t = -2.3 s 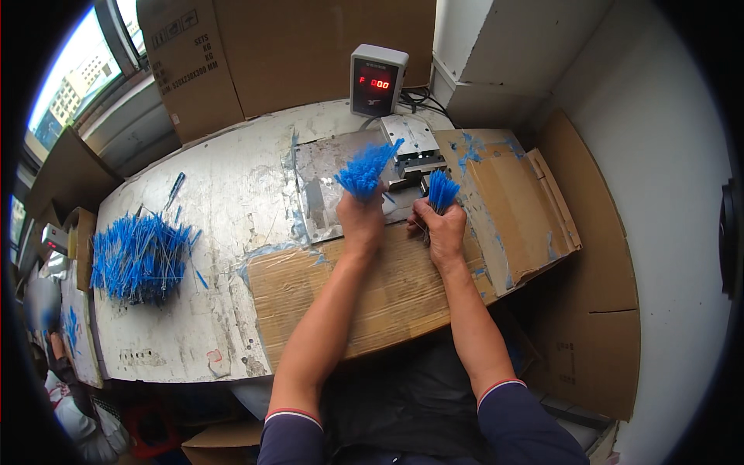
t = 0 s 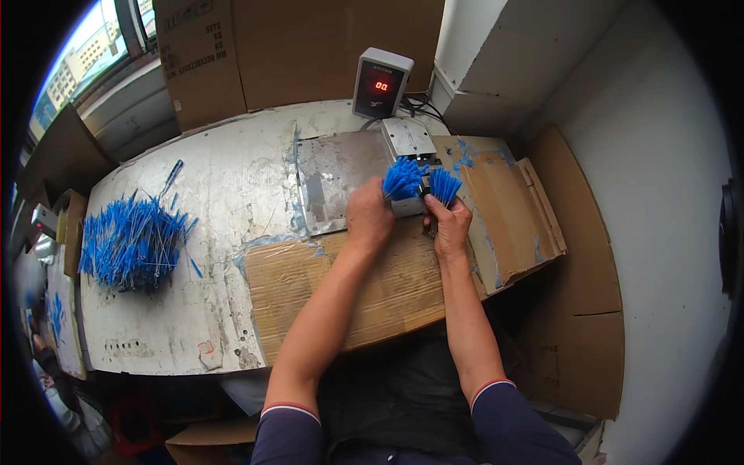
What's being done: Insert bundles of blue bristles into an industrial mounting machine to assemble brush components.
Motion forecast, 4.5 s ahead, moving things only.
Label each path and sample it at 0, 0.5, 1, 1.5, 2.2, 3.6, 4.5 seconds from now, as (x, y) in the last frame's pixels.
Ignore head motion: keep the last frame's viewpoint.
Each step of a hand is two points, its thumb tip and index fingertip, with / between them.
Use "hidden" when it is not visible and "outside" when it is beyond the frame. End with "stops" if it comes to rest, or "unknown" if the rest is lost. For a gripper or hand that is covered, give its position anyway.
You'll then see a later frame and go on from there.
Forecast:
large bundle of blue bristles: (399, 180) (407, 187) (386, 173) (379, 171) (404, 183) (380, 166) (373, 160)
left hand: (381, 197)/(384, 186) (382, 201)/(388, 190) (373, 184)/(374, 180) (370, 185)/(371, 178) (380, 199)/(384, 186) (374, 183)/(369, 173) (373, 176)/(365, 159)

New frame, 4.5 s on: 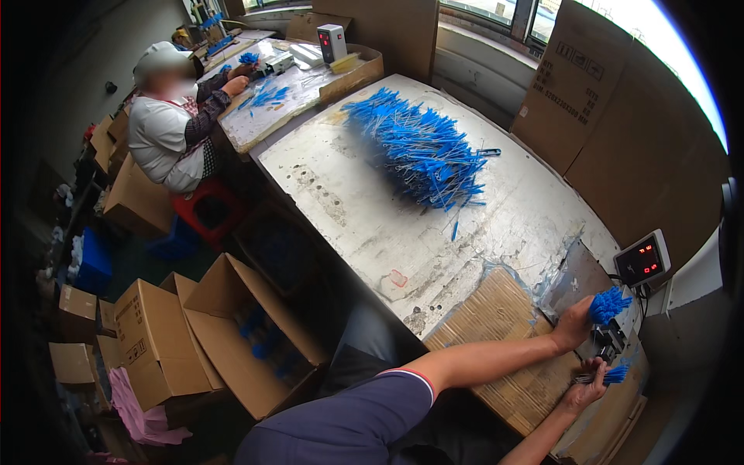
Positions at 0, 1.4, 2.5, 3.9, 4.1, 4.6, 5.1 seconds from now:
large bundle of blue bristles: (604, 307) (589, 288) (601, 334) (600, 311) (600, 311) (601, 332) (598, 338)
left hand: (594, 315)/(602, 302) (589, 304)/(589, 305) (586, 329)/(592, 326) (590, 316)/(594, 310) (590, 316)/(594, 309) (582, 328)/(588, 325) (582, 332)/(590, 327)

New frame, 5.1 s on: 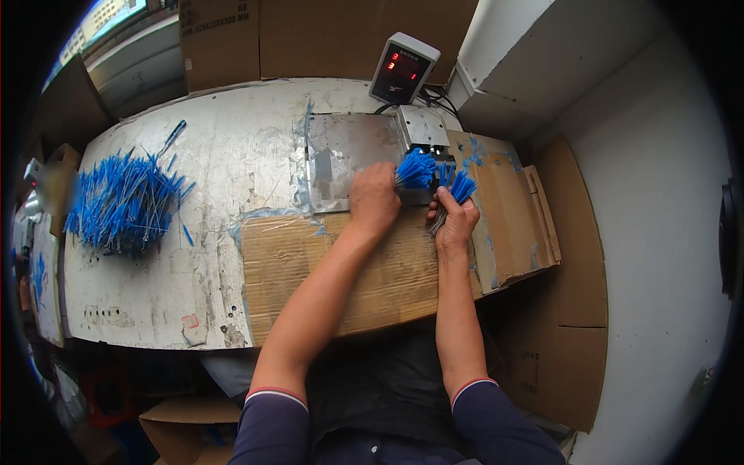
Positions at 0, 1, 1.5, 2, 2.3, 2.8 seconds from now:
large bundle of blue bristles: (413, 172) (406, 148) (399, 145) (367, 147) stops
small bundle of blue bristles: (459, 192) (461, 181) (442, 179) (451, 186) stops
left hand: (390, 183)/(393, 171) (405, 166)/(396, 144) (405, 166)/(395, 140) (374, 161)/(373, 157) (384, 159)/(384, 163) (379, 159)/(377, 159)
right hand: (443, 188)/(446, 188) (448, 180)/(441, 183) (426, 187)/(427, 177) (424, 193)/(433, 188) (437, 193)/(442, 192) (435, 191)/(440, 189)

